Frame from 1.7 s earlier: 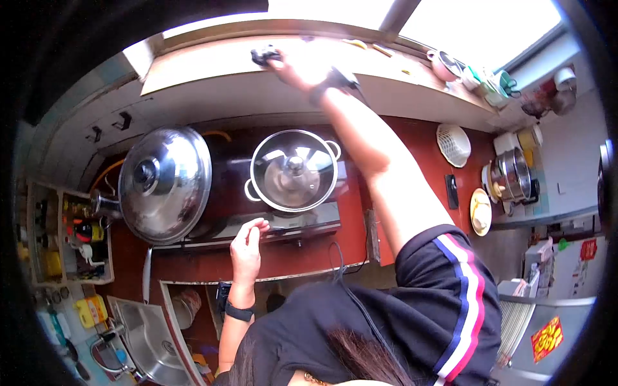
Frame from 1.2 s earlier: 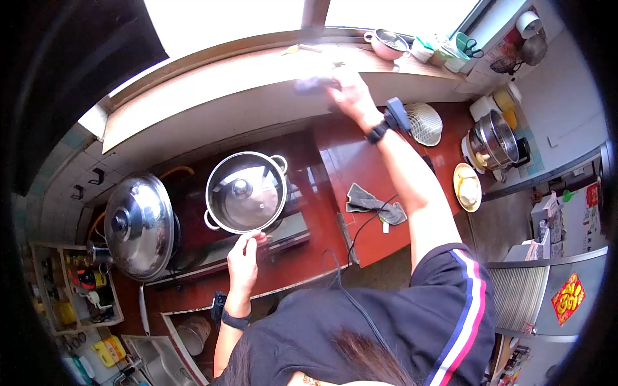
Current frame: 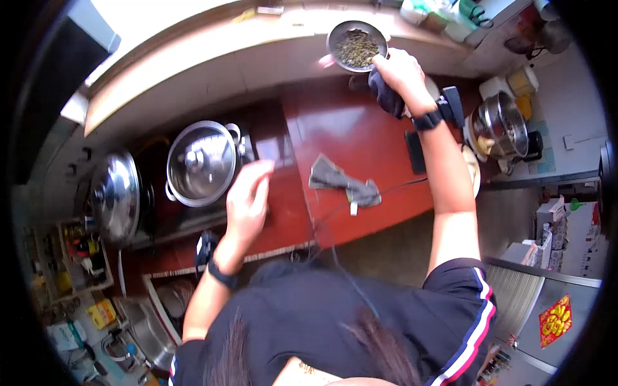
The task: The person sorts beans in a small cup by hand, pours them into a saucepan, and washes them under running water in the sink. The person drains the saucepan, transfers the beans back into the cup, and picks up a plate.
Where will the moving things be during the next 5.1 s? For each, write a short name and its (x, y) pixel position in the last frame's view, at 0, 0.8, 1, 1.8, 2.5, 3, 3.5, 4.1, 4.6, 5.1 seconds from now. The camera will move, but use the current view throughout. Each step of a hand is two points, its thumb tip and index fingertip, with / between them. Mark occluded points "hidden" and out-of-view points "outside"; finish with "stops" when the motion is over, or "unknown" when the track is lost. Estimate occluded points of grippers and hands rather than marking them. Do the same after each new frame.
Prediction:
dark purple cloth: (386, 95) (329, 308) (334, 308) (365, 277) (365, 281) (363, 287) (361, 290) (356, 292) (356, 295) (356, 297)
small steel cup with pink handles: (356, 46) (296, 291) (301, 292) (337, 253) (337, 257) (336, 265) (334, 270) (330, 272) (329, 277) (327, 280)
left hand: (266, 179)/(271, 166) (284, 294)/(284, 287) (286, 296)/(290, 289) (332, 254)/(331, 249) (338, 261)/(331, 262) (339, 268)/(330, 269) (331, 269)/(330, 269) (337, 279)/(338, 269) (334, 278)/(334, 273) (339, 283)/(340, 276)
right hand: (377, 57)/(386, 58) (314, 293)/(319, 281) (319, 294)/(324, 283) (354, 256)/(356, 248) (353, 261)/(357, 251) (353, 268)/(356, 260) (351, 271)/(355, 264) (347, 274)/(351, 266) (346, 278)/(349, 271) (345, 281)/(348, 274)

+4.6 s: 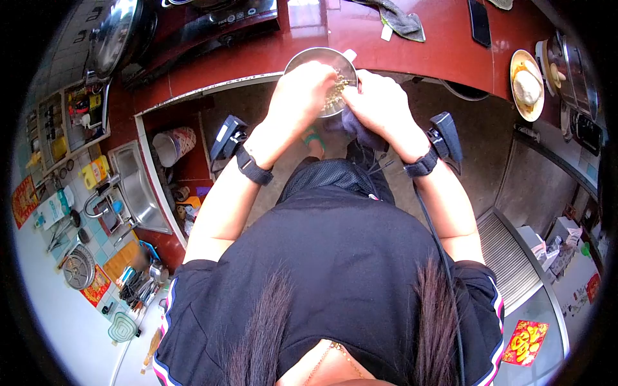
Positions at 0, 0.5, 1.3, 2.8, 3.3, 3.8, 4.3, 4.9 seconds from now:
small steel cup with pink handles: (323, 82) (318, 84) (325, 83) (314, 90) (318, 90) (315, 79) (312, 94) (310, 91)
left hand: (329, 82)/(331, 75) (335, 95)/(340, 82) (302, 78)/(318, 57) (322, 107)/(326, 88) (306, 83)/(319, 72) (278, 110)/(336, 108) (310, 271)/(367, 238) (291, 92)/(309, 76)
right hand: (349, 88)/(357, 87) (346, 91)/(354, 89) (350, 86)/(360, 86) (340, 91)/(349, 91) (341, 91)/(350, 86) (344, 99)/(350, 88) (340, 97)/(347, 86) (335, 93)/(342, 84)

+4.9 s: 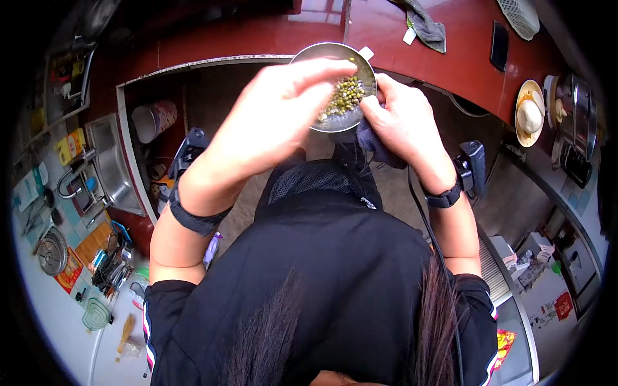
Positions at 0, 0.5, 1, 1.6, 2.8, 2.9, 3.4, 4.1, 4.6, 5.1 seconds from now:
dark purple cloth: (379, 143) (379, 144) (376, 150) (371, 159) (365, 160) (365, 160) (374, 159) stops
small steel cup with pink handles: (334, 87) (334, 86) (333, 93) (330, 102) (324, 103) (325, 104) (335, 101) (332, 102) (332, 100) (337, 98)
left hand: (327, 89)/(348, 73) (310, 65)/(322, 59) (289, 97)/(285, 87) (350, 134)/(362, 105) (329, 123)/(342, 98) (333, 106)/(340, 94) (326, 92)/(346, 78) (331, 105)/(331, 95) (336, 97)/(332, 88) (345, 92)/(339, 85)
right hand: (365, 96)/(369, 86) (369, 94)/(372, 87) (369, 103)/(372, 97) (364, 114)/(369, 105) (358, 113)/(363, 105) (357, 114)/(363, 109) (366, 110)/(372, 106) (361, 109)/(367, 107) (361, 106)/(369, 107) (367, 106)/(373, 104)

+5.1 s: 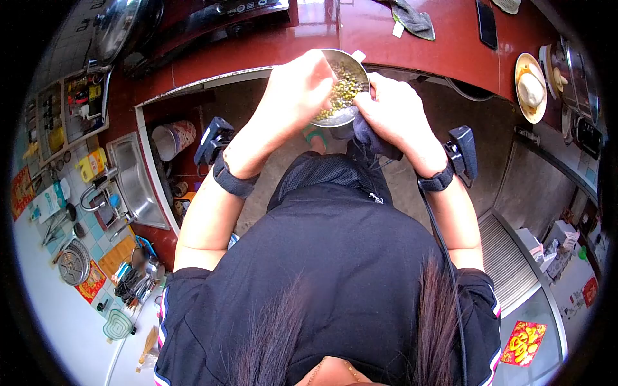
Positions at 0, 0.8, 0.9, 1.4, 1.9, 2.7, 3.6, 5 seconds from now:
dark purple cloth: (373, 136) (377, 136) (378, 136) (382, 136) (385, 139) (381, 141) (376, 133) (392, 95)
small steel cup with pink handles: (331, 88) (338, 87) (339, 85) (343, 86) (347, 90) (342, 92) (331, 87) (335, 60)
left hand: (334, 79)/(329, 74) (335, 79)/(341, 69) (331, 75)/(340, 66) (327, 108)/(330, 95) (334, 98)/(336, 88) (327, 80)/(343, 85) (342, 103)/(339, 96) (325, 54)/(326, 50)
right hand: (357, 89)/(365, 89) (364, 90)/(371, 91) (366, 90)/(372, 90) (372, 91)/(378, 90) (377, 95)/(382, 94) (370, 97)/(376, 96) (359, 88)/(366, 87) (365, 54)/(367, 51)

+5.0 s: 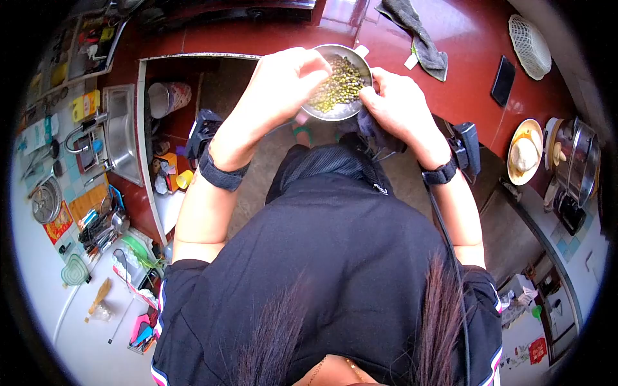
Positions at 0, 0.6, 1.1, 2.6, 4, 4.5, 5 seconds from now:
dark purple cloth: (377, 131) (385, 126) (386, 128) (376, 141) (263, 139) (226, 132) (234, 123)
small steel cup with pink handles: (334, 83) (340, 79) (339, 80) (327, 92) (253, 111) (226, 110) (219, 93)
left hand: (324, 79)/(327, 74) (331, 81)/(326, 75) (340, 74)/(334, 69) (309, 71)/(314, 67) (190, 129)/(193, 126) (158, 112)/(162, 107) (209, 102)/(216, 87)
right hand: (364, 87)/(368, 82) (370, 82)/(374, 79) (370, 82)/(373, 77) (360, 92)/(365, 88) (266, 111)/(276, 108) (230, 110)/(239, 107) (229, 96)/(242, 91)

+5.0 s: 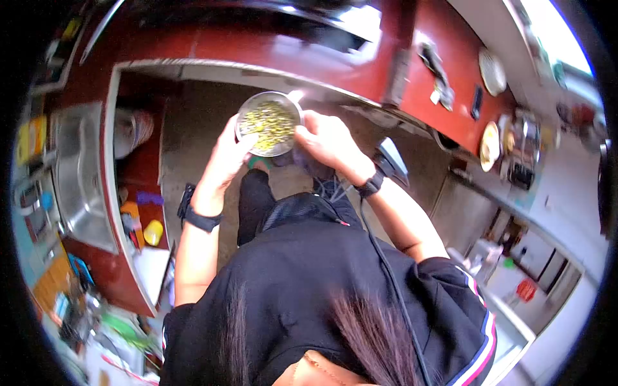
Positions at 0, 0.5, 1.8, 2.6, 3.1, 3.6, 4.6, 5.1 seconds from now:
dark purple cloth: (311, 162) (364, 94) (398, 33) (398, 33) (398, 33) hidden hidden hidden
small steel cup with pink handles: (269, 124) (282, 120) (291, 124) (146, 221) (104, 228) (76, 230) (75, 260) (70, 272)
small steel saucepan with long handle: (92, 305) (92, 305) (92, 305) (92, 305) (92, 305) (92, 305) (90, 299) (85, 292)
left hand: (257, 135)/(253, 115) (267, 128)/(266, 110) (279, 131)/(275, 106) (123, 224)/(133, 212) (91, 239)/(96, 225) (81, 303)/(81, 299) (73, 305)/(78, 307) (86, 316)/(85, 311)
right hand: (297, 128)/(301, 122) (363, 112)/(372, 97) (375, 144)/(369, 135) (154, 210)/(166, 205) (101, 212)/(107, 209) (74, 223)/(81, 222) (74, 259)/(78, 257) (70, 270)/(69, 265)

